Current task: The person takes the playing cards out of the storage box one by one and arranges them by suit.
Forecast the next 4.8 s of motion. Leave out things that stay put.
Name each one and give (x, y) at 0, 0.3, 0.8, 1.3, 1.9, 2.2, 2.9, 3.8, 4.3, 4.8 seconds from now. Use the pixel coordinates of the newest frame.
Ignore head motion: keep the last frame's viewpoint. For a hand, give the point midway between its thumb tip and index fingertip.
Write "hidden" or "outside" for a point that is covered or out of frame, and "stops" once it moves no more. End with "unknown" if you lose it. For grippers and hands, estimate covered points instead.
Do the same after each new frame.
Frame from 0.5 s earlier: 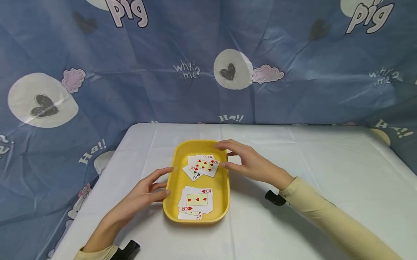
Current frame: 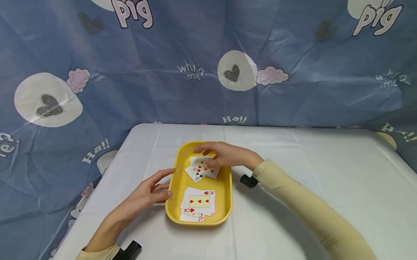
six of hearts card: (206, 168) (204, 168) (200, 171) (194, 168) (194, 146) (210, 134) (250, 161) hidden hidden hidden
right hand: (196, 159) (194, 164) (193, 170) (187, 168) (190, 139) (208, 128) (246, 156) (199, 158) (187, 175) (189, 178)

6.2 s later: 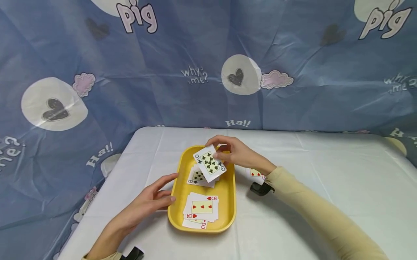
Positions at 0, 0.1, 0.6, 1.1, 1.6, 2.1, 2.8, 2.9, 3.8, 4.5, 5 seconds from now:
nine of clubs card: (210, 162) (217, 160) (260, 155) (282, 167) stops
eight of spades card: (199, 177) (199, 177) (199, 177) (199, 177) (199, 177) (199, 177) (201, 177) (201, 179) (195, 172) (200, 148) (230, 138)
right hand: (205, 152) (214, 148) (259, 146) (278, 159) (274, 154) (222, 155) (194, 172) (195, 175) (189, 164) (199, 137) (231, 129)

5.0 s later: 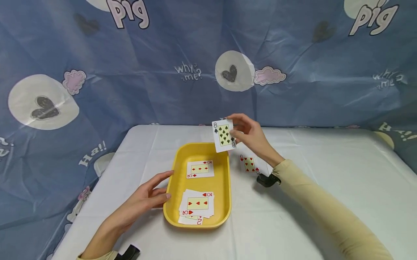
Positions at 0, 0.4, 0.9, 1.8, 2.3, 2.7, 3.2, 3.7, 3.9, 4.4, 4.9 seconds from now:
eight of spades card: (224, 135) (257, 141) (295, 154) (302, 166) stops
three of diamonds card: (200, 169) (200, 169) (200, 169) (200, 169) (200, 169) (200, 169) (199, 168) (201, 175) (201, 175) (196, 171) (196, 158)
right hand: (225, 126) (257, 131) (293, 146) (284, 152) (230, 159) (198, 166) (190, 168) (189, 176) (188, 176) (187, 173) (185, 154)

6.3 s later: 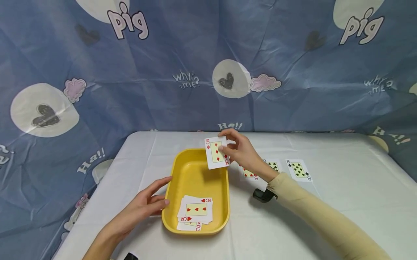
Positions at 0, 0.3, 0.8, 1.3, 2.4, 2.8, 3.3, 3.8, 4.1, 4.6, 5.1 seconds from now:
three of diamonds card: (217, 152) (232, 149) (260, 147) (293, 150) (324, 170) stops
three of hearts card: (196, 209) (196, 209) (196, 209) (196, 209) (196, 209) (196, 209) (196, 209) (196, 209) (196, 209) (196, 211) (188, 198)
right hand: (214, 142) (231, 140) (258, 138) (290, 141) (317, 160) (304, 151) (255, 160) (206, 183) (189, 196) (185, 207) (183, 192)

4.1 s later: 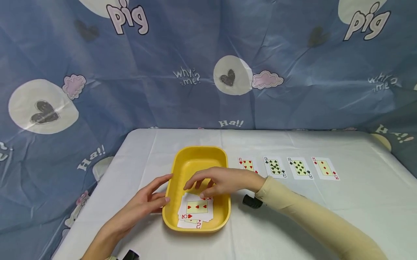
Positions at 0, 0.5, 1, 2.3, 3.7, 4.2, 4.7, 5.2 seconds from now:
three of hearts card: (197, 207) (196, 209) (189, 196) (217, 158) (256, 199) stops
right hand: (189, 194) (186, 205) (183, 190) (220, 149) (251, 185) (219, 175) (190, 188) (185, 196)

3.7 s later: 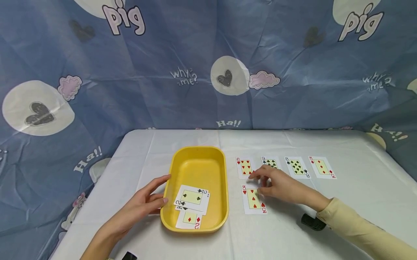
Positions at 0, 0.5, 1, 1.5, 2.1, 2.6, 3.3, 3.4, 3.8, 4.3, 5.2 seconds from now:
two of clubs card: (192, 197) (192, 197) (192, 197) (191, 197) (191, 188) (189, 168) (211, 160) (215, 161) (239, 166) (269, 183) (284, 197)
right hand: (249, 184) (217, 175) (188, 189) (183, 196) (182, 182) (186, 157) (211, 149) (215, 149) (239, 155) (267, 173) (277, 185)

